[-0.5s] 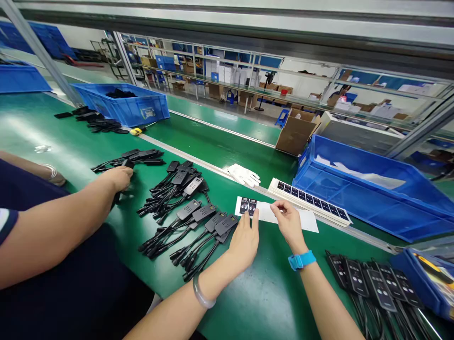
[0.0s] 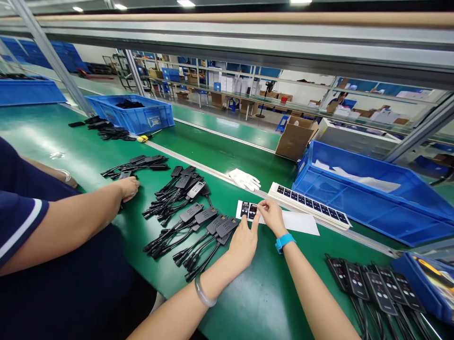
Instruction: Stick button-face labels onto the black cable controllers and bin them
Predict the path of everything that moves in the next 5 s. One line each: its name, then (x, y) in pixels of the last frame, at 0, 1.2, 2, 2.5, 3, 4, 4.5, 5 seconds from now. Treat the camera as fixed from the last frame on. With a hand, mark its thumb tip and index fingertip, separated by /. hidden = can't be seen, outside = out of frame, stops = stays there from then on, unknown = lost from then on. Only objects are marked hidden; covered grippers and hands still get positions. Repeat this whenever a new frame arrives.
black button-face label: (253, 212) (312, 259) (296, 267) (296, 269) (296, 270) (286, 262) (288, 253) hidden
black cable controller: (226, 228) (279, 247) (292, 273) (292, 275) (292, 275) (284, 266) (284, 256) hidden
left hand: (244, 236)/(257, 214) (292, 253)/(284, 254) (301, 289)/(299, 262) (300, 286)/(300, 264) (301, 287)/(300, 266) (286, 257)/(290, 254) (287, 249)/(288, 245) (285, 283)/(288, 260)
right hand: (256, 203)/(258, 208) (327, 257)/(326, 254) (304, 257)/(305, 260) (302, 260)/(304, 262) (303, 260)/(306, 260) (274, 284)/(286, 243) (284, 266)/(290, 242) (359, 274)/(363, 258)

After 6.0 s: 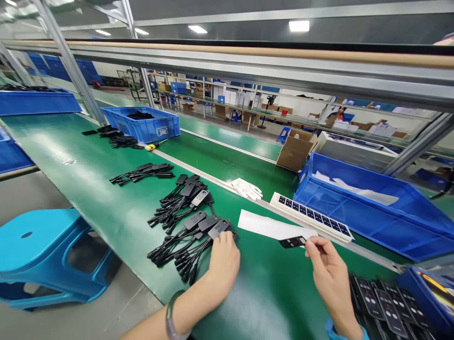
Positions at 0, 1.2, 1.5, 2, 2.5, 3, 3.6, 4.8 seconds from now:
black button-face label: (292, 242) (297, 280) (297, 282) (297, 284) (297, 284) (288, 275) (288, 267) hidden
black cable controller: (221, 229) (295, 282) (295, 283) (295, 284) (296, 284) (288, 277) (288, 270) hidden
left hand: (230, 249)/(234, 243) (301, 298)/(301, 276) (304, 296)/(302, 277) (304, 296)/(302, 279) (304, 293)/(301, 281) (290, 265)/(290, 268) (289, 261)/(289, 260) outside/(322, 307)
right hand: (310, 242)/(307, 244) (306, 269)/(305, 273) (304, 269)/(304, 271) (305, 271)/(305, 273) (305, 270)/(306, 267) (277, 295)/(292, 253) (283, 279)/(292, 252) outside

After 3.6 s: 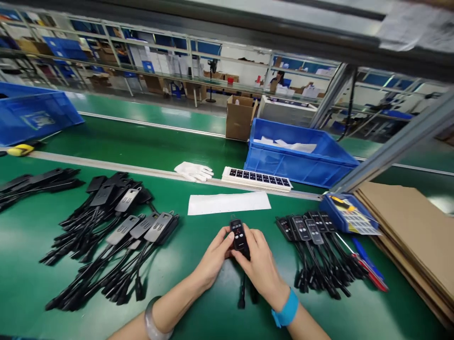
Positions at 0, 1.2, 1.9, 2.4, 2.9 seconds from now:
bunch of labeled black cable controllers: hidden (263, 268) (264, 264) (266, 262) (268, 258)
left hand: (236, 233)/(239, 230) (262, 291)/(269, 257) (261, 293)/(276, 242) (256, 285)/(277, 239) (250, 277)/(274, 237)
right hand: (235, 249)/(240, 222) (286, 275)/(282, 278) (300, 254)/(301, 261) (308, 247)/(314, 248) (301, 245)/(294, 241)

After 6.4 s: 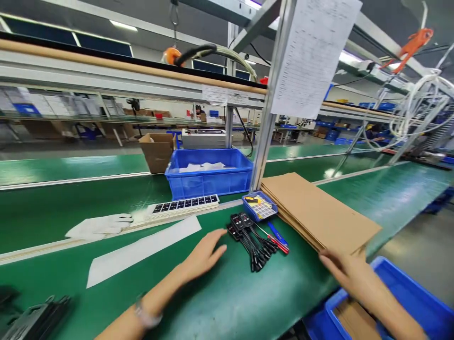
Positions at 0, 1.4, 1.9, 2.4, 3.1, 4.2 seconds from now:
bunch of labeled black cable controllers: (241, 227) (227, 282) (228, 283) (224, 290) (220, 287) (299, 274)
left hand: (225, 247)/(228, 233) (219, 321)/(224, 290) (214, 309)/(227, 273) (216, 331)/(230, 269) (208, 315)/(224, 255) (219, 279)/(223, 254)
right hand: (323, 260)/(321, 264) (247, 264)/(239, 256) (246, 280)/(238, 274) (241, 265)/(234, 266) (245, 238)/(244, 228) (333, 271)/(285, 265)

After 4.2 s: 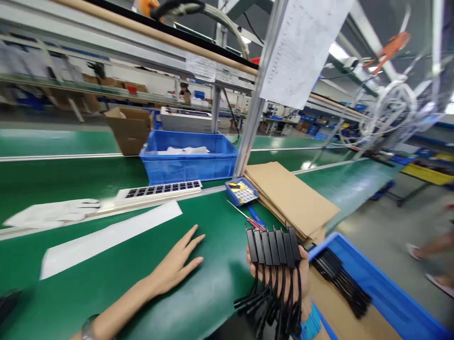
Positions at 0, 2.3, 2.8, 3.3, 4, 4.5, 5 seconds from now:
bunch of labeled black cable controllers: (273, 249) (311, 272) (313, 275) (313, 275) (313, 275) hidden hidden
white label backing strip: (113, 236) (113, 236) (113, 236) (120, 237) (67, 238) (175, 143) (176, 154)
right hand: (301, 245)/(261, 242) (330, 288)/(337, 274) unknown

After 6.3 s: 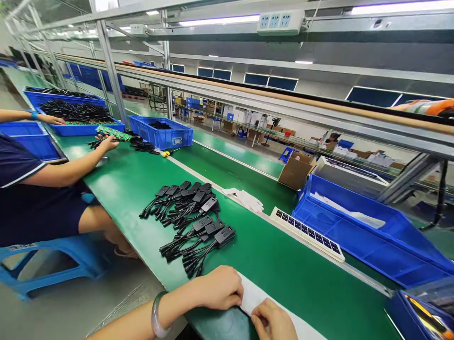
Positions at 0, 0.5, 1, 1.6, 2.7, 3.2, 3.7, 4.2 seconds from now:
white sheet of black labels: (266, 304) (275, 312) (276, 310) (290, 319) (277, 302) (278, 303) (286, 310) (266, 289)
left hand: (238, 304)/(240, 308) (240, 310)/(242, 308) (231, 301)/(236, 305) (254, 308)/(250, 301) (275, 319)/(271, 315) (271, 308)/(269, 301) (290, 327)/(280, 316) (287, 310)/(280, 311)
right hand: (257, 316)/(252, 324) (259, 311)/(253, 319) (262, 314)/(257, 323) (280, 328)/(279, 338) (285, 319)/(284, 331) (290, 320)/(288, 333) (303, 337)/outside outside/(301, 336)

